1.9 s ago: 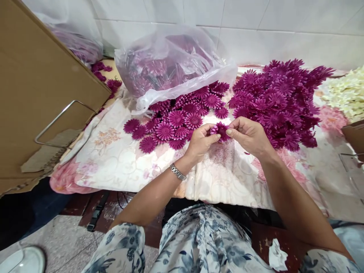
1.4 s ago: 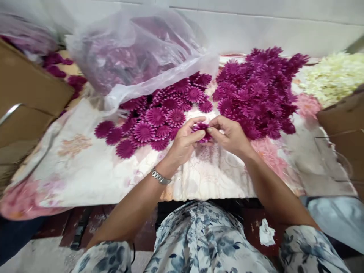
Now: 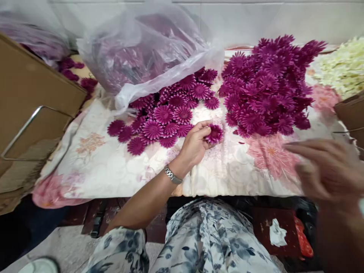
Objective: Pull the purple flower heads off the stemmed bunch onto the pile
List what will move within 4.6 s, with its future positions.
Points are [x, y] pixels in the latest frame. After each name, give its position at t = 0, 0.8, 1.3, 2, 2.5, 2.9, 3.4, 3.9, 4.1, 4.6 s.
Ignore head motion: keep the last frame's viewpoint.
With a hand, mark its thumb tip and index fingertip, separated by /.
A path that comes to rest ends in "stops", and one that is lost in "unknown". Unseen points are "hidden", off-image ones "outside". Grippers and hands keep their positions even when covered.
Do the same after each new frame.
stack of purple flower heads: [214, 134] [210, 130] [210, 129] [210, 130] [207, 127] [204, 125] [208, 146] stops
purple flower head: hidden hidden hidden hidden [221, 124] [230, 122] [220, 128] [218, 134] [220, 129] [218, 131]
left hand: [213, 130]/[213, 124] [207, 127]/[209, 119] [211, 130]/[214, 122] [209, 129]/[213, 120] [201, 125]/[204, 118] [198, 124]/[200, 115] [218, 131]/[217, 131] [217, 132]/[216, 135] [211, 129]/[211, 130] [216, 130]/[216, 132]
right hand: [273, 163]/[269, 147] [217, 150]/[208, 138] [212, 132]/[212, 131] [215, 128]/[214, 133] [224, 125]/[225, 127] [234, 119]/[236, 120] [222, 128]/[225, 130] [221, 132]/[223, 134] [228, 125]/[231, 128] [219, 132]/[215, 127]

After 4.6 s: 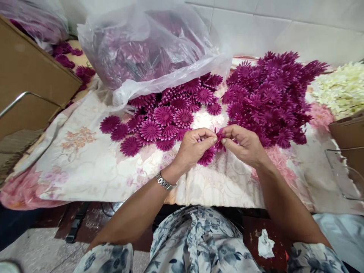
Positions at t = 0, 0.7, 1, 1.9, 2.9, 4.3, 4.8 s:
stack of purple flower heads: [206, 155] [203, 143] [213, 140] [207, 144] [204, 143] [202, 140] [201, 138]
purple flower head: [220, 140] [297, 97] hidden hidden hidden hidden hidden
purple flower head: hidden hidden hidden hidden hidden [217, 137] [290, 93]
left hand: [218, 139]/[217, 141] [209, 125]/[210, 130] [212, 142]/[211, 130] [207, 125]/[217, 134] [203, 122]/[214, 133] [215, 137]/[214, 138] [214, 137]/[210, 139]
right hand: [221, 141]/[217, 135] [289, 96]/[286, 85] [219, 141]/[220, 133] [210, 144]/[209, 142] [211, 141]/[212, 140] [220, 136]/[219, 138] [286, 103]/[284, 99]

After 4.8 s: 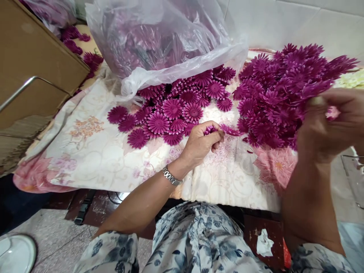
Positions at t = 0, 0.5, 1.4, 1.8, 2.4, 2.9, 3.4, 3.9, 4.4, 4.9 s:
stack of purple flower heads: [212, 134] [213, 137] [209, 130] [216, 136] [214, 134] [211, 131] [210, 130] [209, 130] [213, 131] [201, 128]
purple flower head: [230, 130] [231, 139] [234, 133] [238, 132] [230, 132] [228, 132] [228, 132] [226, 132] [226, 133] [219, 132]
left hand: [226, 134]/[222, 135] [230, 136]/[230, 139] [222, 128]/[225, 129] [234, 135]/[230, 139] [229, 134]/[224, 133] [223, 132]/[219, 133] [220, 132]/[219, 134] [219, 131]/[220, 132] [226, 131]/[223, 131] [218, 128]/[214, 130]
right hand: [310, 101]/[308, 97] [229, 141]/[226, 128] [235, 131]/[234, 136] [241, 125]/[247, 141] [233, 130]/[240, 144] [233, 130]/[235, 140] [234, 129]/[233, 136] [230, 132]/[231, 129] [230, 132]/[229, 133] [250, 127]/[250, 129]

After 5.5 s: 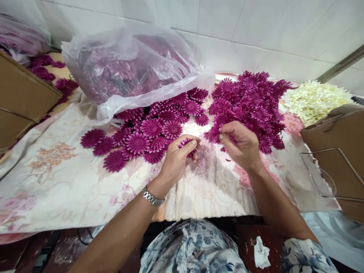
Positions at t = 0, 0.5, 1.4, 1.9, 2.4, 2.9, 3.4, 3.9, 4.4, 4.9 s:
stack of purple flower heads: [188, 148] [199, 149] [196, 151] [194, 150] [192, 150] [193, 149] [184, 146] [193, 155] [193, 148] [197, 151]
purple flower head: hidden hidden [206, 145] [204, 142] [206, 145] [212, 141] [220, 145] hidden hidden hidden
purple flower head: hidden hidden hidden hidden hidden hidden [203, 137] [210, 138] [262, 94] hidden
left hand: [201, 142]/[199, 142] [198, 147]/[203, 138] [204, 143]/[205, 142] [207, 148]/[204, 147] [205, 148]/[204, 151] [207, 148]/[206, 147] [196, 143]/[199, 144] [203, 148]/[206, 145] [191, 135]/[201, 135] [192, 136]/[202, 137]
right hand: [222, 131]/[220, 134] [217, 136]/[214, 133] [209, 143]/[210, 145] [208, 145]/[208, 143] [207, 145]/[209, 144] [212, 139]/[219, 152] [219, 136]/[219, 144] [214, 134]/[216, 135] [252, 98]/[253, 87] [197, 151]/[197, 145]

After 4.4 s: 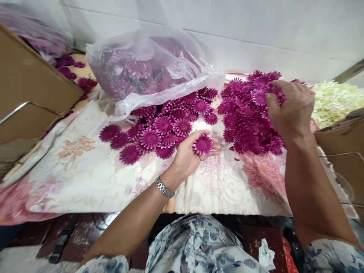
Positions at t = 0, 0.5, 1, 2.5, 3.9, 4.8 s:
stack of purple flower heads: [203, 145] [206, 148] [206, 147] [208, 150] stops
right hand: [263, 97]/[265, 87] [206, 148]/[207, 142] [215, 141]/[213, 143] [207, 149]/[209, 148] [235, 129]/[233, 119] [214, 146]/[204, 140]

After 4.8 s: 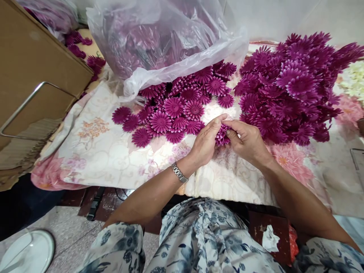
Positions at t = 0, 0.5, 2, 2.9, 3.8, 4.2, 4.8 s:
left hand: [221, 118]/[231, 116] [218, 115]/[231, 121] [229, 123]/[224, 123] [229, 126]/[227, 122] stops
right hand: [229, 131]/[218, 125] [278, 100]/[270, 90] [343, 81]/[348, 103] [346, 88]/[329, 91] [228, 125]/[220, 121] [322, 84]/[329, 72] [220, 132]/[221, 125]

